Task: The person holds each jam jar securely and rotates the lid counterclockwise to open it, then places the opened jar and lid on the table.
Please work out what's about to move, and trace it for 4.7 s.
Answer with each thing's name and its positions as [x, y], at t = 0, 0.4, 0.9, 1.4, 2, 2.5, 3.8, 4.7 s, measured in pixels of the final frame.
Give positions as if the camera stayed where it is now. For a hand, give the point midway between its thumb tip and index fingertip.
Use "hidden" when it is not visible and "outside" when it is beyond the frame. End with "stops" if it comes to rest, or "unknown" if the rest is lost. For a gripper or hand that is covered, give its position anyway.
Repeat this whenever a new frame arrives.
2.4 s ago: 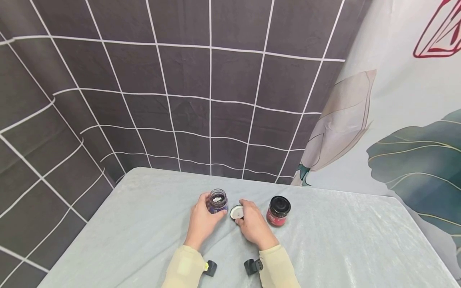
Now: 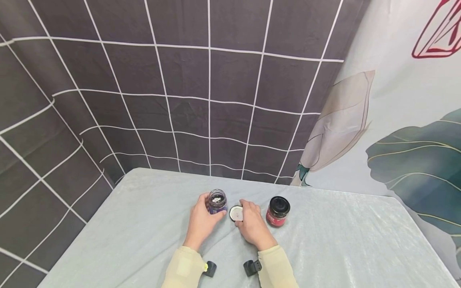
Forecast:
left hand: [220, 204] [220, 203] [220, 201] [219, 199] [219, 198] [218, 197] stops
right hand: [242, 213] [242, 212] [241, 211] [241, 209] [241, 207] [241, 206] [253, 201] [266, 199]

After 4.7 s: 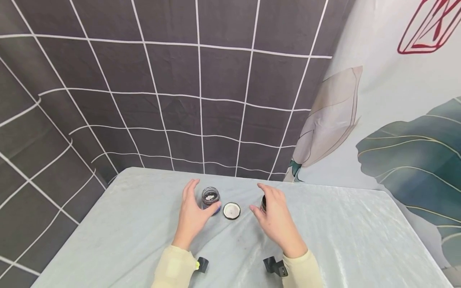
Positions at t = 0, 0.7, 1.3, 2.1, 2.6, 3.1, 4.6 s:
left hand: [211, 191] [212, 191] [216, 191] [228, 191] [236, 193] [247, 196] [266, 203]
right hand: [258, 196] [266, 195] [268, 194] [272, 193] [272, 193] stops

